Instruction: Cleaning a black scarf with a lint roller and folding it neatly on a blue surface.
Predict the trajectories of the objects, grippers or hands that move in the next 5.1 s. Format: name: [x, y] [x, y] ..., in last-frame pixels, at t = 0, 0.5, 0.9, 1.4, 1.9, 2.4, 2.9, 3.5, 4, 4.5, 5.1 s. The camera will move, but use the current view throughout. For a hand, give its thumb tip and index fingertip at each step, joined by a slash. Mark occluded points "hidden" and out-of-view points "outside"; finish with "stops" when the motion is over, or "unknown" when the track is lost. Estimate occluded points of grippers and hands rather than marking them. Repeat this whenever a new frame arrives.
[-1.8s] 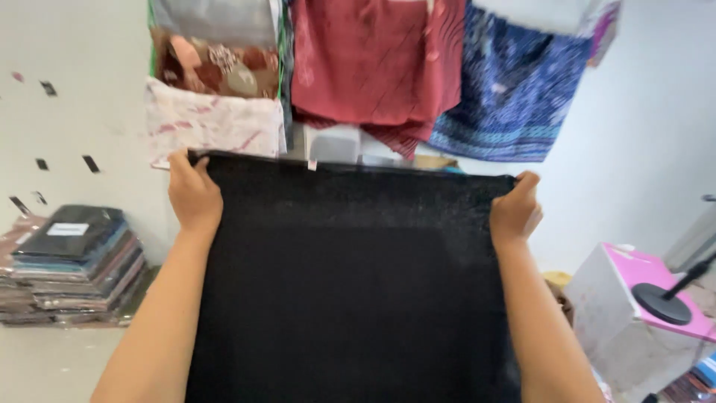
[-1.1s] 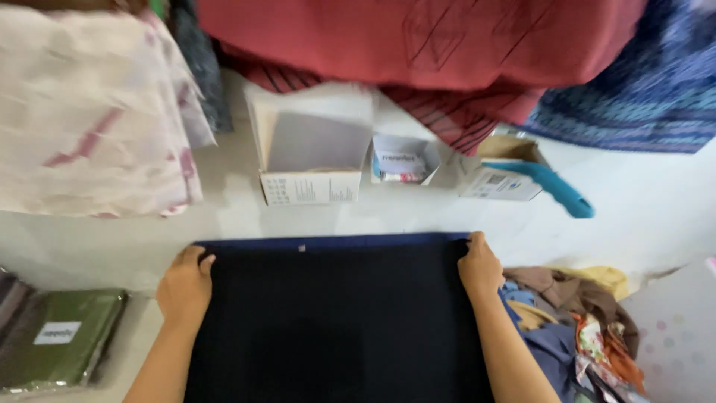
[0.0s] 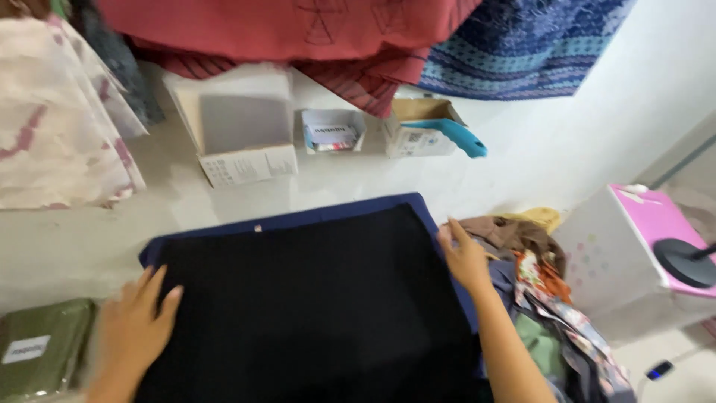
black scarf: [313, 325] [311, 372] [319, 388] [325, 392] outside [326, 358] [294, 341] stops
blue lint roller: [445, 131] [445, 131] [445, 131] [445, 131] [445, 131] [445, 131] [448, 114] [300, 357] [136, 308] [154, 281] [173, 253]
left hand: [175, 298]/[157, 273] outside outside outside [221, 383]/[201, 352] [228, 353]/[206, 318] [172, 339]/[165, 318] [66, 367]/[79, 355] [53, 387]/[71, 372] [138, 362]/[121, 343] [177, 355]/[154, 331]
right hand: [443, 239]/[449, 228] [477, 337]/[469, 350] [481, 348]/[476, 349] [489, 339]/[479, 339] [403, 360]/[400, 326] [449, 301]/[465, 272] [450, 123]/[463, 103] [348, 361]/[340, 346] [150, 333]/[148, 311] unknown

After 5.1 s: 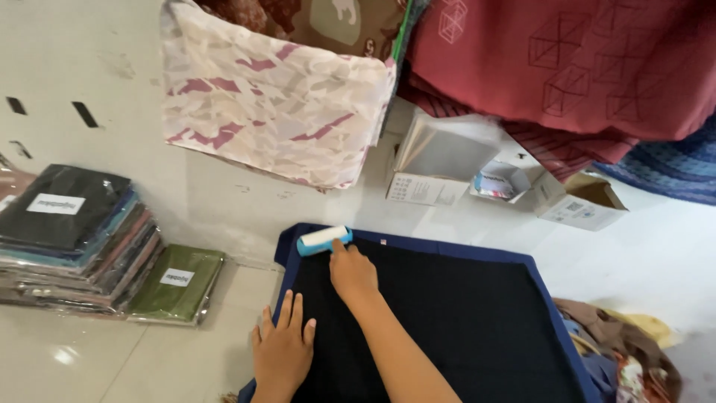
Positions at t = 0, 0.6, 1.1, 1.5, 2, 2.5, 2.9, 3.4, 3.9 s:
blue lint roller: [327, 242] [414, 337] [383, 254] [457, 400] [427, 252] outside [481, 286] [510, 373] [531, 306]
left hand: [312, 325]/[296, 299] [316, 324]/[300, 296] [315, 324]/[299, 297] [314, 324]/[299, 296] [310, 325]/[294, 301] [309, 325]/[294, 300] [306, 323]/[291, 301] [304, 322]/[290, 295] [335, 344]/[327, 312]
right hand: [336, 261]/[340, 247] [430, 370]/[432, 347] [387, 279]/[392, 263] outside [431, 271]/[436, 258] outside [486, 312]/[491, 297] outside/[529, 388] [542, 335]/[545, 315]

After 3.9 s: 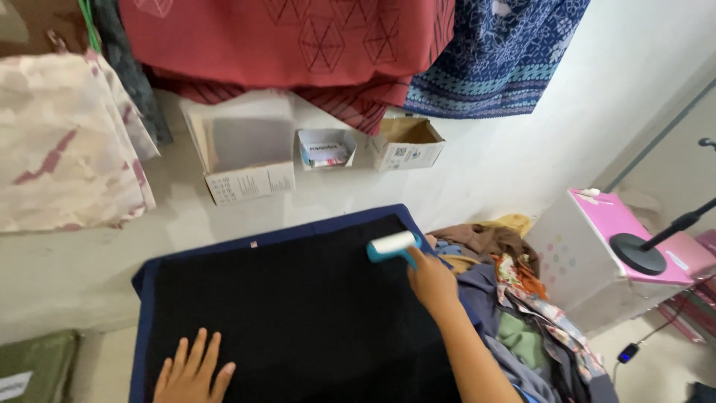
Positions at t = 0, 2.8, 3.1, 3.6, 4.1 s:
black scarf: [296, 330] [296, 330] [296, 330] [289, 291] [286, 296]
blue lint roller: [396, 247] [433, 145] [421, 143] stops
left hand: [230, 366]/[213, 337] [245, 351]/[247, 329] [205, 341]/[198, 320] [165, 272]/[153, 266] [160, 267]/[155, 268]
right hand: [412, 268]/[411, 249] [432, 126]/[432, 143] [444, 184]/[434, 194] [386, 216]/[393, 212] [392, 211]/[396, 210]

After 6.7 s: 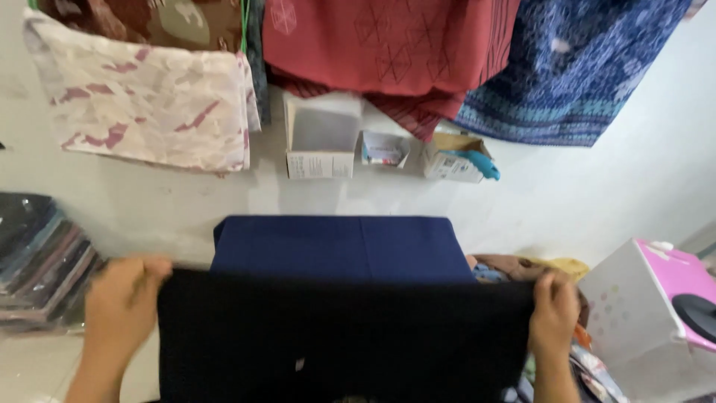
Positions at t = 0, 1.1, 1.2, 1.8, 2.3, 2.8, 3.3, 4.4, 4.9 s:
black scarf: [345, 341] [336, 306] [335, 307] [337, 302] [348, 308] [349, 301] [338, 303] stops
left hand: [163, 273]/[162, 270] [235, 231]/[232, 226] [226, 240]/[223, 241] [248, 252]/[241, 250] [253, 251]/[259, 250] [253, 246]/[256, 240] [246, 247]/[243, 231] [245, 231]/[247, 228] [247, 232]/[245, 232]
right hand: [546, 278]/[539, 281] [459, 230]/[457, 238] [462, 233]/[455, 242] [436, 244]/[444, 243] [439, 246]/[447, 244] [439, 245]/[448, 244] [435, 248]/[441, 243] [448, 236]/[450, 241] [447, 235]/[449, 241]

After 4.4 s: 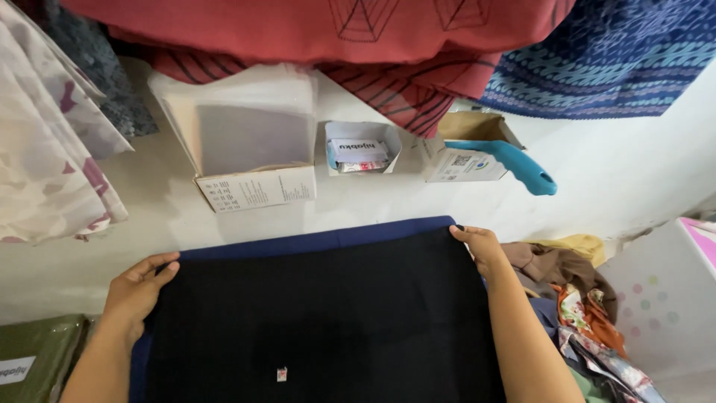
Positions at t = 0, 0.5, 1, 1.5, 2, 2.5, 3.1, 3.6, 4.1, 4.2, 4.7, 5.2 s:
black scarf: [324, 330] [328, 331] [321, 329] [334, 334] [343, 340] [318, 357] [324, 366] [332, 367] [340, 357] stops
left hand: [175, 269]/[177, 260] [179, 267]/[178, 264] [172, 269]/[165, 268] [223, 277]/[209, 254] [229, 311]/[209, 280] outside outside outside outside outside [227, 367]/[201, 337] [242, 356]/[217, 323]
right hand: [455, 230]/[456, 235] [452, 227]/[455, 233] [451, 226]/[459, 236] [407, 241]/[410, 243] [447, 259]/[451, 236] [515, 367]/[520, 367] [543, 397]/outside outside [563, 394]/[567, 395] [531, 366]/[533, 360] [435, 278]/[440, 251] unknown

